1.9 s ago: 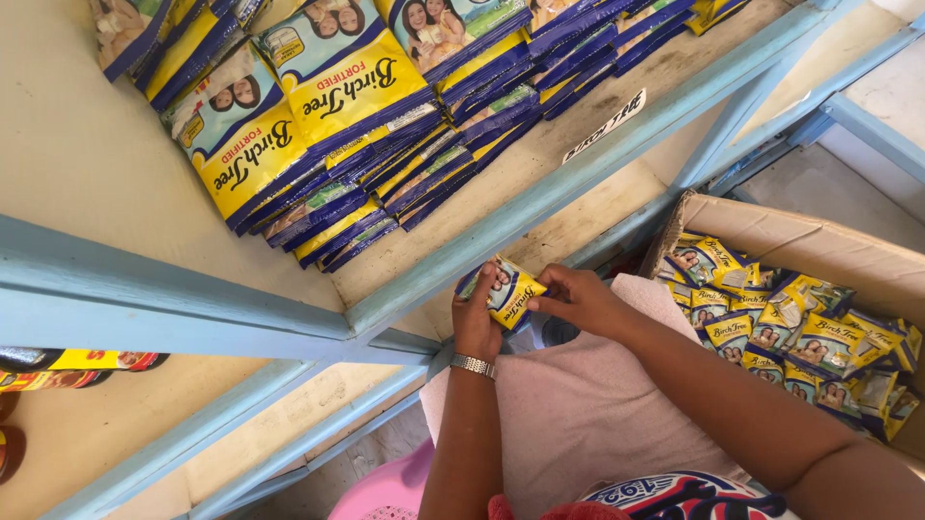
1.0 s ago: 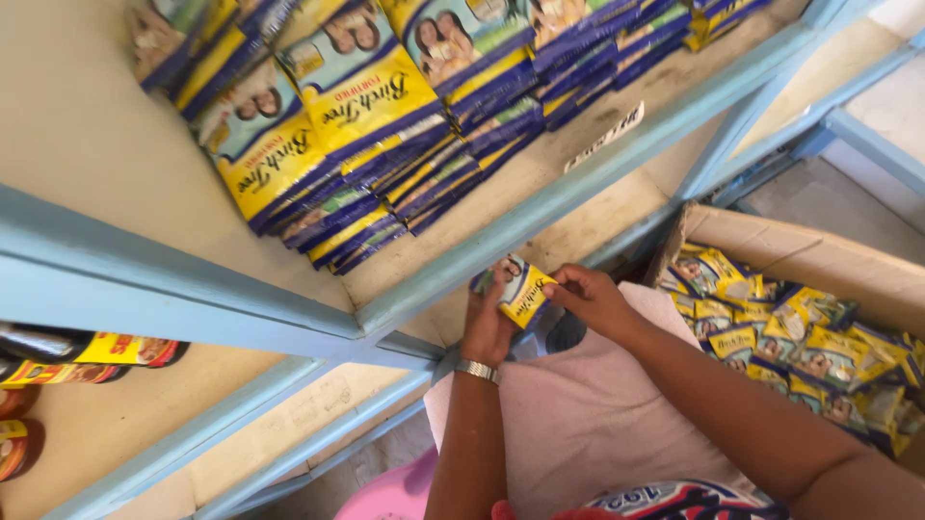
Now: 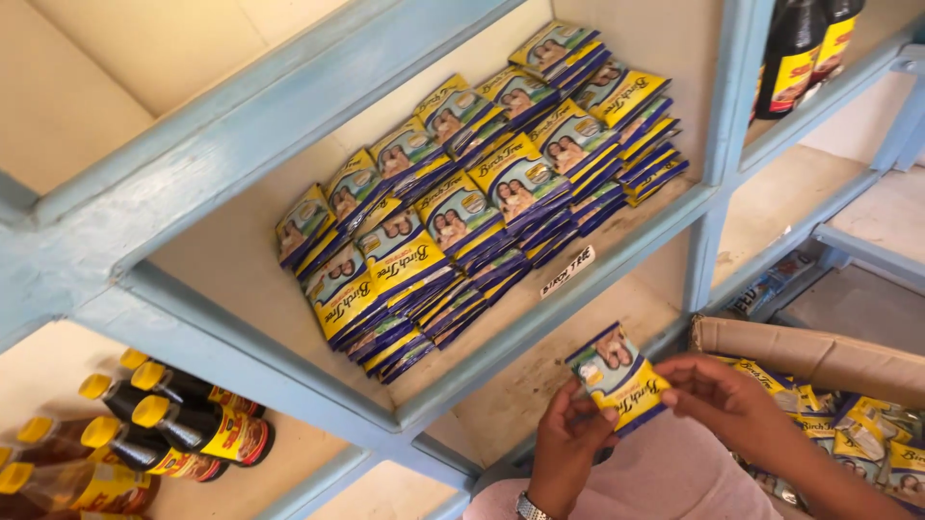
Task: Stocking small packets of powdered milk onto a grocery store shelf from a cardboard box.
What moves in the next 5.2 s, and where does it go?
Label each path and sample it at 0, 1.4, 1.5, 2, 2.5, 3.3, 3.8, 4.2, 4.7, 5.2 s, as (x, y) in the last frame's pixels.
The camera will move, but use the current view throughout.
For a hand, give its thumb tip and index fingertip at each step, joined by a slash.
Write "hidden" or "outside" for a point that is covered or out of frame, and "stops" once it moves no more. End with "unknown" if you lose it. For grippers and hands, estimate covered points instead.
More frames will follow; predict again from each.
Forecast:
yellow Birch Tree milk packet: (619, 378) (571, 88) (573, 92) (582, 94) hidden hidden hidden hidden hidden hidden
yellow Birch Tree milk packet: hidden hidden hidden hidden hidden hidden hidden hidden (766, 403) (757, 373)
left hand: (611, 413)/(583, 377) (583, 127)/(586, 99) (583, 125)/(585, 96) (590, 128)/(592, 99) (620, 280)/(633, 249) (733, 379)/(731, 364) (748, 393)/(749, 380) (747, 391)/(750, 379) (770, 430)/(755, 376) (763, 382)/(749, 386)
right hand: (671, 399)/(657, 373) (589, 98)/(563, 76) (589, 97)/(568, 80) (600, 99)/(575, 71) (659, 241)/(638, 211) (795, 443)/(780, 423) outside/(799, 494) (802, 511)/(782, 483) (791, 398)/(771, 387) (768, 402)/(770, 382)

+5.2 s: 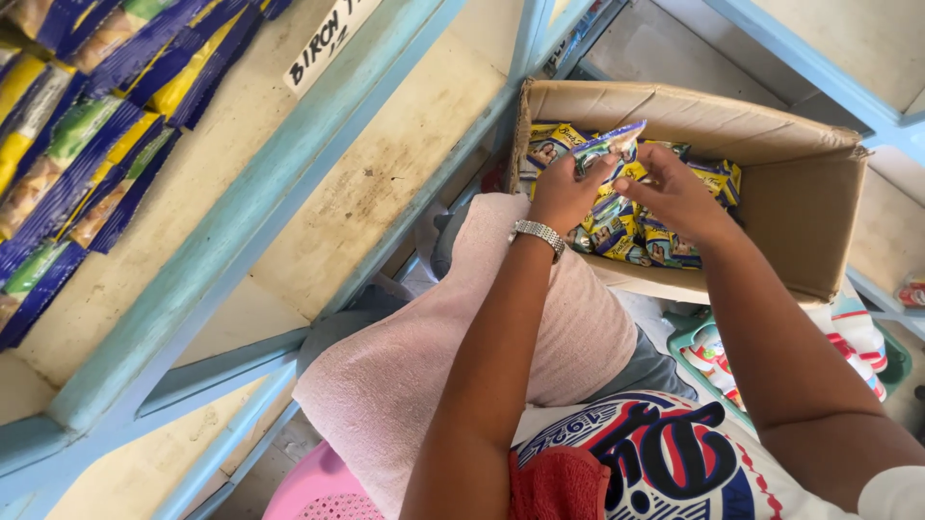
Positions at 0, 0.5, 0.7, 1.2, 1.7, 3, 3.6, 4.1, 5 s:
yellow Birch Tree milk packet: (607, 152) (581, 164) (572, 163) (618, 163) (616, 169) (628, 169) (644, 175) (631, 188) (622, 187)
left hand: (615, 161)/(595, 167) (602, 143)/(594, 136) (589, 131)/(583, 126) (597, 137)/(594, 147) (609, 150)/(599, 127) (617, 162)/(611, 151) (630, 179)/(629, 159) (612, 150)/(610, 164) (609, 150)/(601, 173)
right hand: (619, 184)/(619, 159) (584, 194)/(585, 181) (593, 188)/(587, 190) (649, 163)/(632, 179) (619, 197)/(618, 182) (654, 179)/(666, 163) (668, 165)/(680, 156) (651, 166)/(644, 160) (627, 185)/(633, 171)

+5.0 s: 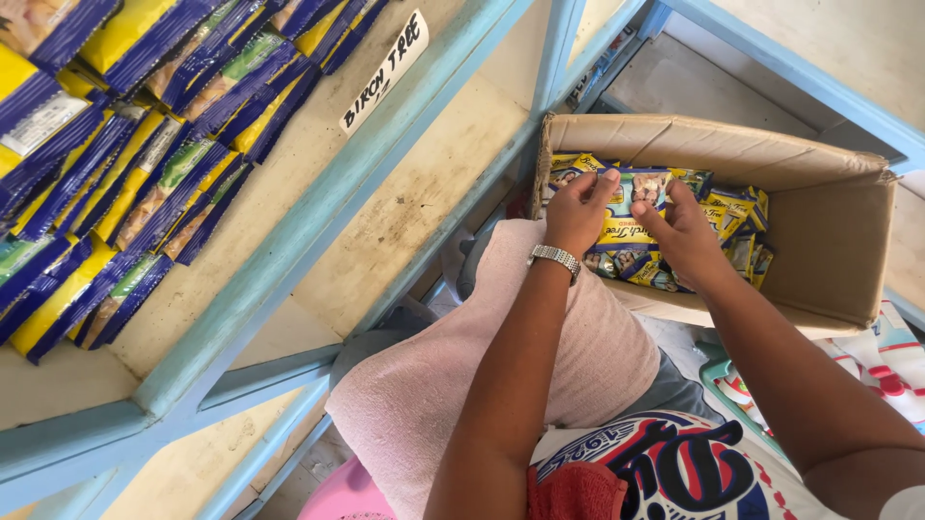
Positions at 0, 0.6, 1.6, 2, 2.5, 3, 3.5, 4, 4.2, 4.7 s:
yellow Birch Tree milk packet: (632, 208) (642, 185) (625, 181) (583, 126) outside outside outside outside outside outside
left hand: (616, 173)/(611, 195) (629, 185)/(626, 192) (610, 225)/(604, 186) (571, 210)/(511, 123) (437, 15)/outside outside outside outside outside outside
right hand: (636, 206)/(641, 193) (678, 191)/(660, 192) (673, 202)/(678, 159) (647, 161)/(644, 114) outside outside outside outside outside outside

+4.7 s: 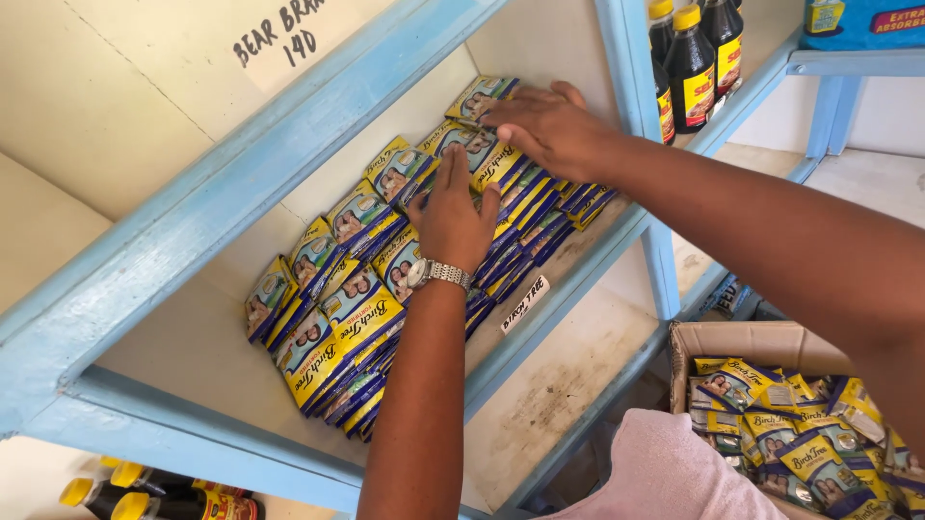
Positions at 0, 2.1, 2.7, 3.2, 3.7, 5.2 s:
yellow Birch Tree milk packet: hidden hidden hidden hidden (790, 462) (797, 429)
right hand: (504, 134)/(487, 123) outside/(856, 507) outside/(842, 518) outside/(833, 516) (811, 478)/(803, 468) (816, 408)/(816, 410)

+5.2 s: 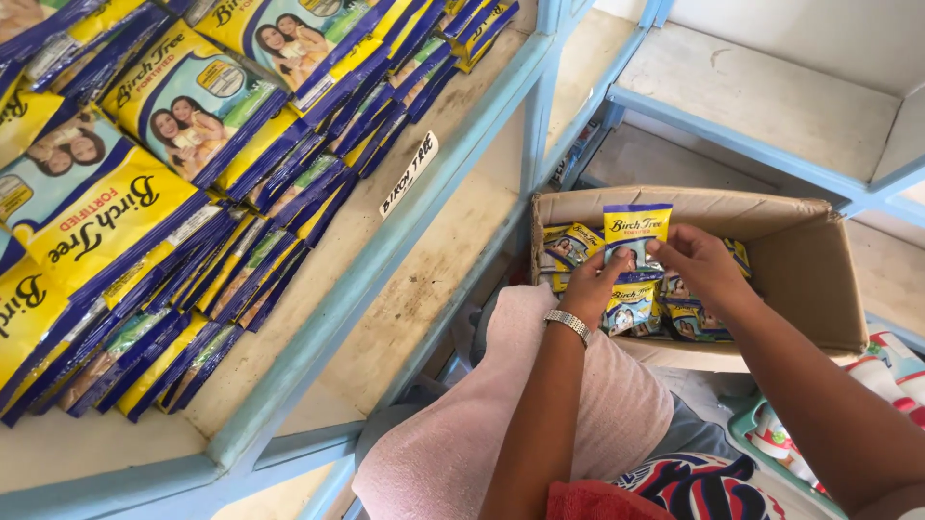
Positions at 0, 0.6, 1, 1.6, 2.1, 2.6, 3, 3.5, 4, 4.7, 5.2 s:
yellow Birch Tree milk packet: (633, 267) (633, 261) (605, 254) (582, 255) (581, 255) (605, 259) (619, 267) (620, 272) (622, 274) (622, 266) (645, 285)
left hand: (624, 253)/(633, 255) (620, 254)/(620, 251) (589, 242)/(594, 239) (560, 239)/(560, 245) (553, 238)/(558, 239) (599, 255)/(590, 252) (613, 271)/(594, 242) (614, 266)/(608, 256) (611, 263)/(595, 254) (616, 271)/(599, 255) (635, 289)/(627, 265)
right hand: (650, 247)/(648, 248) (650, 244)/(645, 239) (622, 283)/(626, 278) (598, 307)/(600, 293) (605, 302)/(612, 276) (634, 273)/(640, 244) (641, 268)/(639, 248) (639, 267)/(641, 255) (625, 274)/(630, 270) (638, 263)/(632, 264) (652, 252)/(645, 261)

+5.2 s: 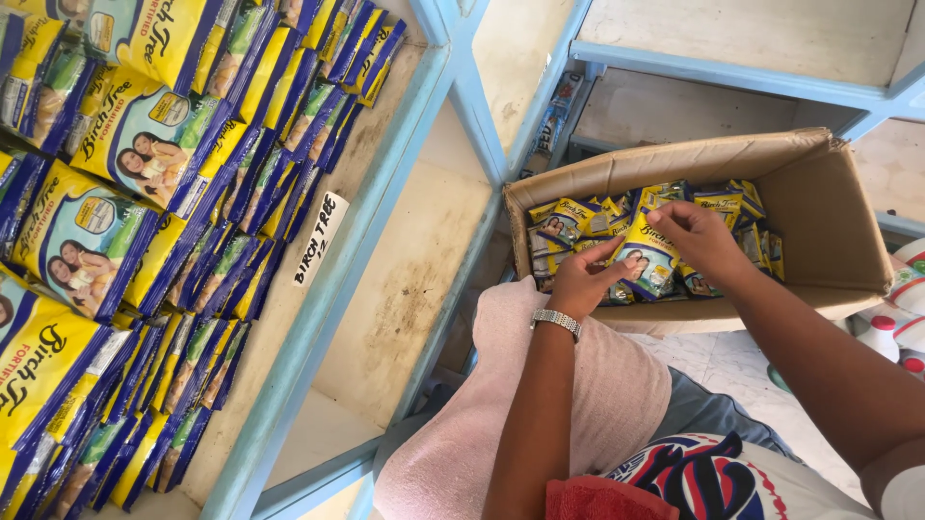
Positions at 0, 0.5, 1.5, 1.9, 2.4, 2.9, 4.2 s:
yellow Birch Tree milk packet: (647, 256) (630, 232) (557, 201) (363, 153) (78, 18) outside outside
left hand: (633, 264)/(626, 236) (609, 236)/(604, 224) (544, 265)/(520, 228) (367, 258)/(322, 217) (79, 110)/(43, 66) outside (17, 41)/outside
right hand: (651, 218)/(648, 227) (654, 220)/(655, 203) (617, 224)/(605, 186) (482, 191)/(436, 120) outside outside outside

